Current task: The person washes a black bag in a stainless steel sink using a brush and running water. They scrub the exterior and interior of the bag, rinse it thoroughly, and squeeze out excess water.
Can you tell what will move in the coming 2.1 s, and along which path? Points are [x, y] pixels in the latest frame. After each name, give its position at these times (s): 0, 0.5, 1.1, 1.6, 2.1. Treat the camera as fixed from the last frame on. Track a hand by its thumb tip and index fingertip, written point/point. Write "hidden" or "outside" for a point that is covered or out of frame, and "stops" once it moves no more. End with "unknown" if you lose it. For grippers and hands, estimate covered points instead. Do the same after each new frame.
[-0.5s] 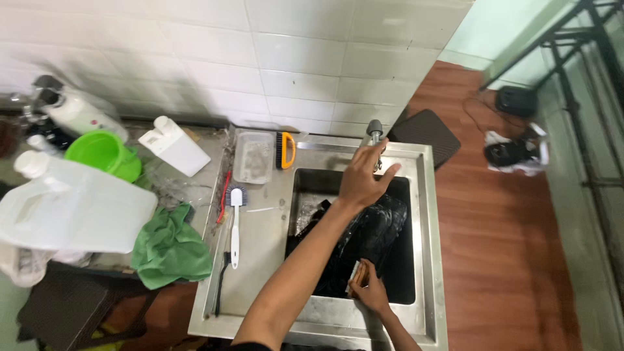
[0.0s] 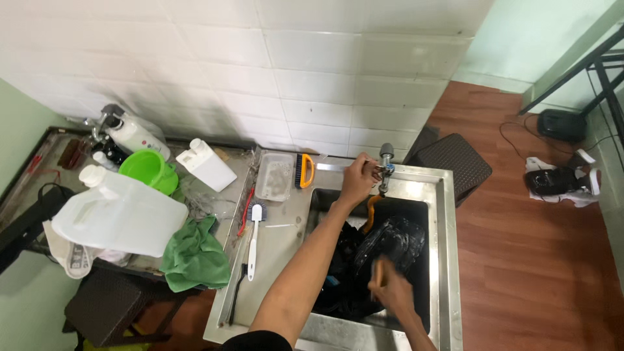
small wooden scrub brush: [378, 273] [312, 198] [286, 184] [333, 231] [415, 248]
left hand: [374, 160]/[376, 167] [305, 288]/[315, 286] [332, 301]/[320, 276] [328, 319]/[323, 302] [395, 274]/[387, 242]
right hand: [372, 281]/[386, 254] [303, 207]/[313, 186] [277, 193]/[287, 175] [327, 241]/[337, 216] [408, 249]/[426, 236]

